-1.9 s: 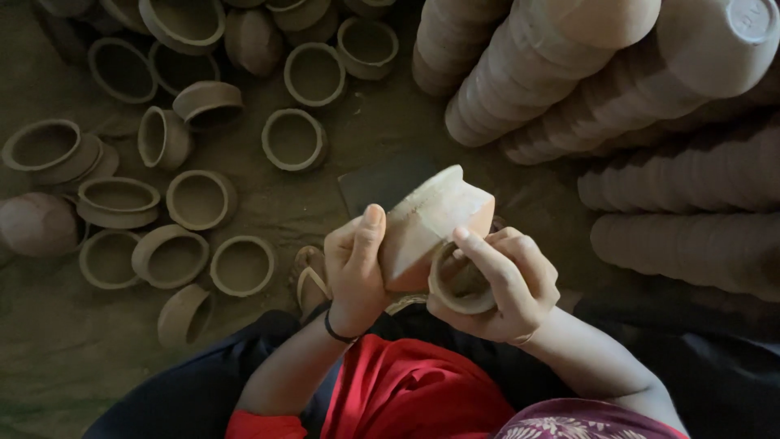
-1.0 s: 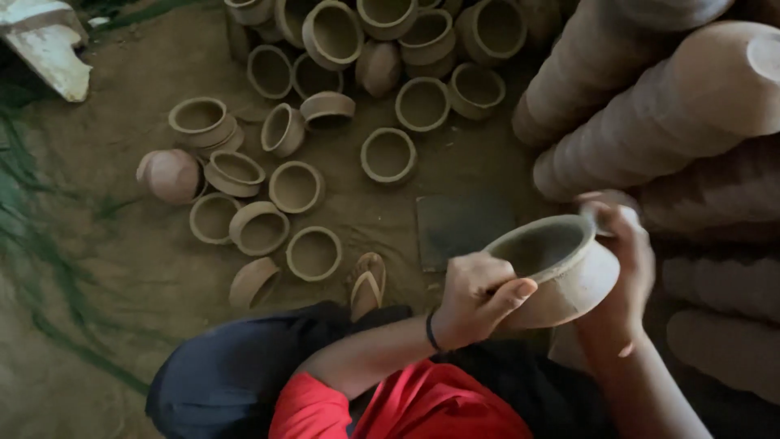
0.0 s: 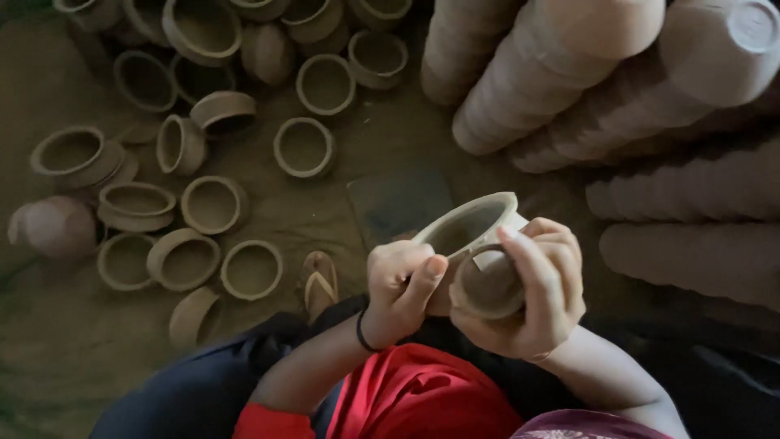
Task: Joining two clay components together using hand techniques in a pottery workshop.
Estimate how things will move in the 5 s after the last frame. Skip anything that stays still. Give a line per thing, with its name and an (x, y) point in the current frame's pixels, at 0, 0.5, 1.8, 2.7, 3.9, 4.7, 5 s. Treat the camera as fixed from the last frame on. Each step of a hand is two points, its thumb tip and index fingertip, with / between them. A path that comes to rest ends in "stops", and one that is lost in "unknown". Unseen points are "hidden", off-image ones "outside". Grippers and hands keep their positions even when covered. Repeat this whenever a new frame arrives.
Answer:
wide-rimmed clay pot: (469, 238) (464, 237) (443, 235) (456, 242) (441, 233) (468, 241) (468, 257)
small ring-shaped tool: (490, 282) (487, 284) (486, 301) (480, 290) (579, 170) (544, 221) (534, 217)
left hand: (443, 253)/(426, 278) (442, 259)/(434, 287) (413, 246)/(392, 271) (400, 223)/(412, 264) (365, 193)/(420, 190) (413, 285)/(444, 254) (441, 296)/(424, 295)
right hand: (466, 267)/(516, 229) (456, 276)/(489, 235) (451, 299)/(486, 251) (444, 291)/(489, 240) (602, 182)/(551, 149) (474, 265)/(514, 216) (487, 186)/(491, 221)

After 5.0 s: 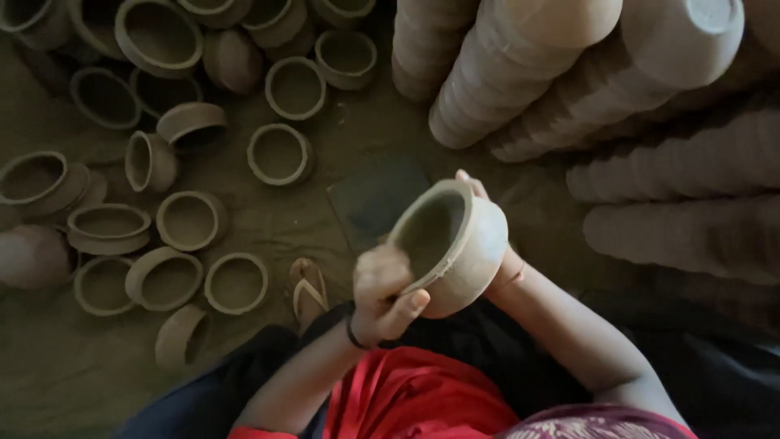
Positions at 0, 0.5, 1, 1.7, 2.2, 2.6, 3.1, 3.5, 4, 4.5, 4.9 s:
wide-rimmed clay pot: (448, 248) (436, 244) (456, 241) (475, 258) (398, 212) (405, 212) (398, 224) (402, 206) (388, 203) (396, 218) (400, 223)
small ring-shaped tool: (508, 203) (494, 197) (486, 171) hidden hidden hidden hidden hidden (427, 192) hidden hidden
left hand: (422, 290)/(407, 289) (444, 255)/(452, 252) (455, 290)/(433, 291) (499, 322)/(483, 299) (419, 232)/(415, 231) (426, 234)/(424, 236) (424, 236)/(424, 228) (425, 219)/(423, 219) (417, 230)/(407, 200) (428, 234)/(422, 224) (425, 242)/(424, 227)
right hand: (464, 174)/(469, 209) (521, 199)/(495, 164) (500, 161)/(467, 160) (468, 177)/(464, 168) (453, 174)/(448, 170) (424, 188)/(415, 174) (384, 233)/(373, 237) (435, 227)/(436, 214) (438, 179)/(426, 176) (415, 181)/(401, 177) (376, 190)/(370, 193)

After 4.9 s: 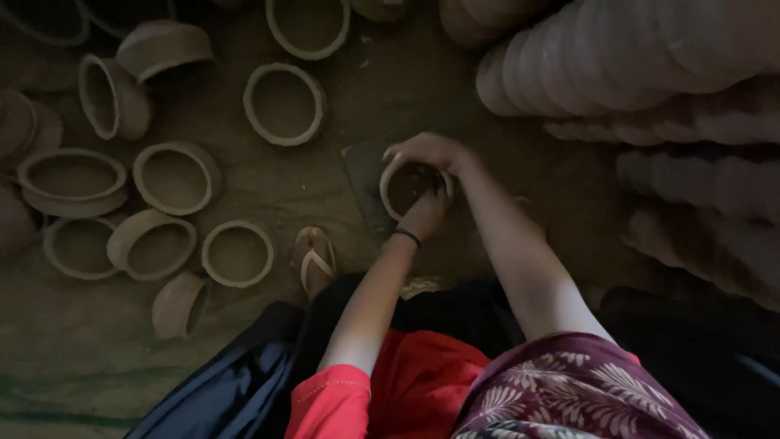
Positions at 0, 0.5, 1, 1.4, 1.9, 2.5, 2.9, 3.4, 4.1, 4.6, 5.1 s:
wide-rimmed clay pot: (416, 189) (425, 183) (405, 169) (392, 175) (399, 162) (424, 136) (483, 161) outside (738, 345) hidden hidden
small ring-shaped tool: hidden hidden hidden (365, 146) (434, 146) (425, 180) (425, 188) hidden hidden hidden hidden
left hand: (439, 207)/(439, 190) (440, 212)/(447, 198) (415, 166)/(409, 142) (363, 152)/(359, 147) (374, 168)/(358, 160) (416, 155)/(427, 158) (423, 155)/(434, 170) (425, 155)/(429, 155) (402, 167)/(407, 156) (425, 179)/(427, 173) (427, 160)/(445, 173)
right hand: (396, 156)/(387, 156) (397, 183)/(381, 169) (461, 161)/(460, 148) (362, 162)/(354, 135) (424, 157)/(432, 127) (461, 167)/(452, 144) (505, 166)/(498, 165) outside (693, 335)/(699, 328) (648, 232)/(652, 214) (593, 228)/(592, 183)

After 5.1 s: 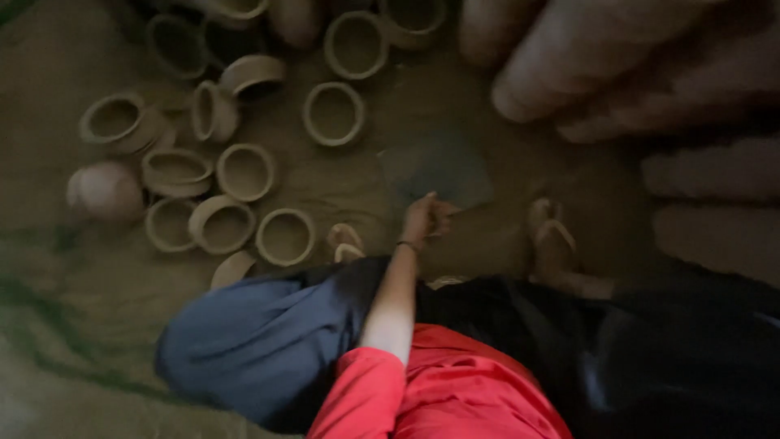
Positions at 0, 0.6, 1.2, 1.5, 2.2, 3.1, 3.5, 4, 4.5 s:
small ring-shaped tool: hidden hidden (463, 207) (455, 204) (467, 158) (527, 173) (578, 186) (595, 316) (602, 315)
wide-rimmed clay pot: hidden hidden hidden outside (379, 101) (524, 233) (532, 233) (510, 266) (503, 285)
left hand: (433, 193)/(450, 207) (454, 177)/(463, 182) (410, 6)/outside (388, 22)/(374, 12) (325, 87)/(345, 79) (489, 267)/(482, 268) (540, 287)/(525, 242) (492, 317)/(520, 232) (516, 361)/(536, 345)
right hand: (533, 227)/(532, 190) (449, 216)/(454, 206) (450, 209)/(468, 181) (443, 210)/(457, 185) (449, 157)/(473, 131) (596, 262)/(605, 187) (604, 165)/(554, 144) (554, 337)/(566, 294) (567, 314)/(573, 265)

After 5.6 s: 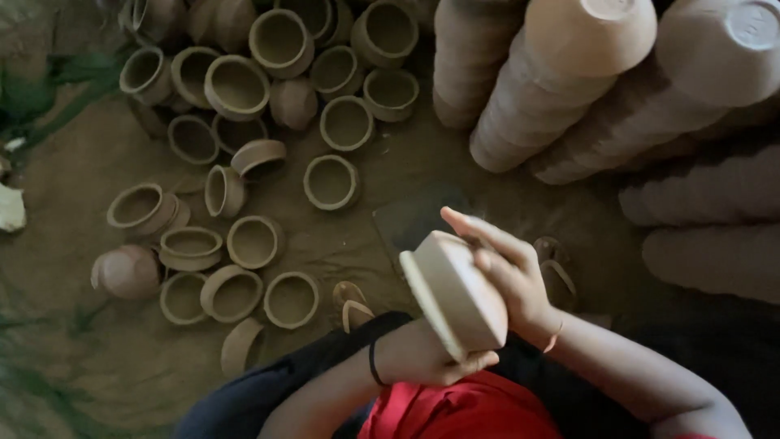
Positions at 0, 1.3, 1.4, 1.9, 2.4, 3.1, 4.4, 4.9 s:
small ring-shaped tool: (478, 246) (483, 253) (470, 236) (508, 280) (505, 283) (509, 212) (500, 292) (490, 208)
wide-rimmed clay pot: (455, 296) (462, 303) (478, 306) (440, 258) (451, 290) (439, 257) (438, 263) (476, 273)
left hand: (490, 363)/(489, 354) (498, 376)/(496, 365) (496, 371)/(502, 353) (431, 298)/(458, 246) (490, 362)/(506, 337) (398, 278)/(440, 216) (404, 287)/(454, 252) (496, 336)/(496, 310)
right hand: (475, 254)/(455, 217) (488, 262)/(460, 224) (474, 232)/(437, 220) (495, 298)/(486, 230) (501, 298)/(486, 255) (514, 221)/(493, 182) (488, 312)/(471, 266) (507, 198)/(459, 188)

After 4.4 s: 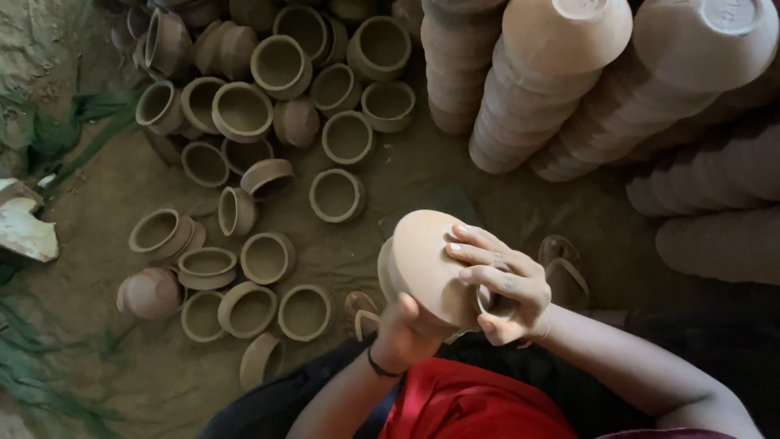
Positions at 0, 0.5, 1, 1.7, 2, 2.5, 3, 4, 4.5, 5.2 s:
small ring-shaped tool: (494, 296) (480, 214) (476, 286) (507, 194) (473, 276) (451, 289) (449, 278) (451, 278) (467, 287) (518, 264)
wide-rimmed clay pot: (433, 271) (472, 279) (447, 271) (463, 245) (459, 253) (452, 261) (447, 263) (450, 262) (445, 256) (417, 239)
left hand: (400, 297)/(452, 260) (497, 341)/(496, 315) (449, 306)/(462, 280) (442, 282)/(444, 271) (416, 265)/(445, 282) (418, 266)/(455, 266) (415, 259)/(450, 269) (421, 261)/(444, 272) (466, 328)/(451, 274) (435, 290)/(413, 248)
right hand: (482, 318)/(464, 272) (494, 203)/(450, 196) (460, 312)/(451, 253) (512, 198)/(487, 182) (436, 285)/(468, 235) (423, 305)/(438, 251) (423, 294)/(437, 243) (426, 296)/(437, 248) (444, 298)/(453, 250) (498, 279)/(498, 225)

